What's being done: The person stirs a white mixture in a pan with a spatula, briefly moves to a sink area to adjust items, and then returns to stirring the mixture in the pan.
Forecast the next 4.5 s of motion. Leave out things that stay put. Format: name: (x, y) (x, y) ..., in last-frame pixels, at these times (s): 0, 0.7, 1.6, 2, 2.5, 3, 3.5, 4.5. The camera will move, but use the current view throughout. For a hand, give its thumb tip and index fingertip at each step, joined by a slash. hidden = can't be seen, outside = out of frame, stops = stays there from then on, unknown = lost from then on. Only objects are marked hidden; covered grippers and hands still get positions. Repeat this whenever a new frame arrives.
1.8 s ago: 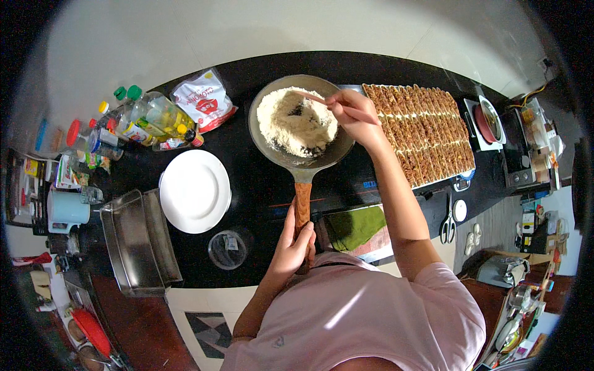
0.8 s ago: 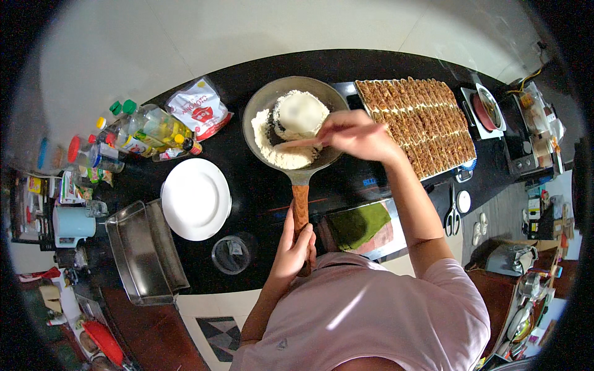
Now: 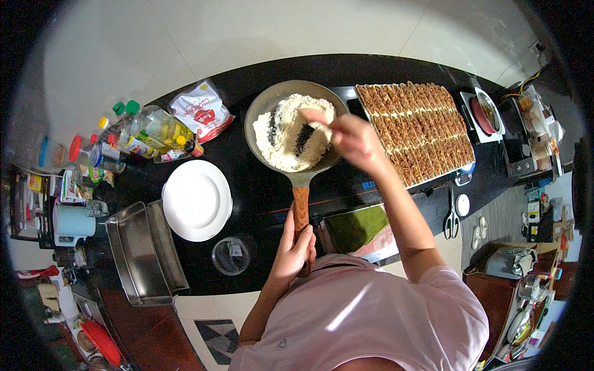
pink silicone spatula: (332, 133) (323, 155) (327, 154) (324, 143) (323, 133) (337, 108) (329, 143) (362, 112)
right hand: (338, 133)/(335, 128) (328, 150)/(324, 146) (330, 152)/(326, 148) (325, 146)/(322, 141) (328, 122)/(319, 122) (334, 104)/(330, 100) (330, 137)/(323, 136) (366, 102)/(360, 98)

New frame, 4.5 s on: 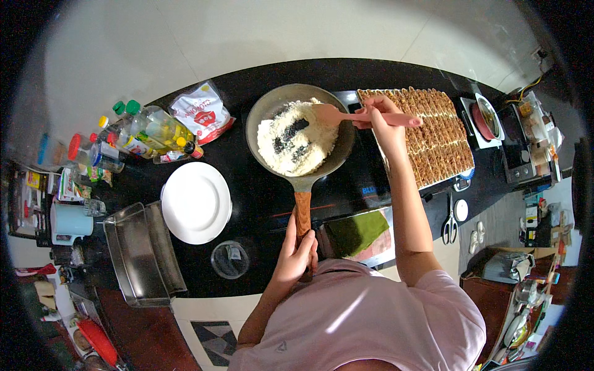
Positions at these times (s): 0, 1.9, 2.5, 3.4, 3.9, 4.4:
pink silicone spatula: (366, 118) (370, 95) (334, 132) (305, 148) (336, 119) (306, 133)
right hand: (369, 108)/(364, 104) (362, 81)/(359, 80) (338, 120)/(333, 119) (306, 148)/(303, 141) (335, 116)/(334, 112) (308, 135)/(305, 131)

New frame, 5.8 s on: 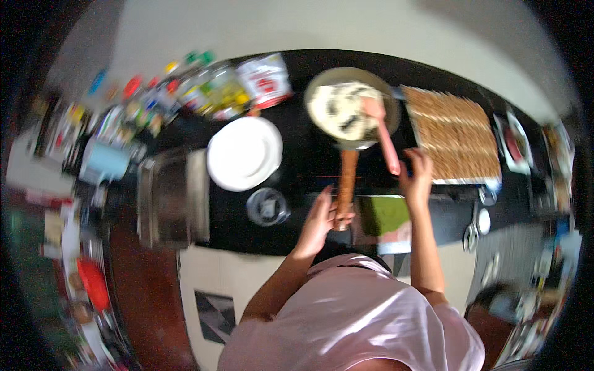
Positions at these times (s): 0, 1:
left hand: (325, 197)/(332, 189) (467, 323)/(479, 316)
right hand: (404, 166)/(408, 153) (448, 292)/(451, 283)

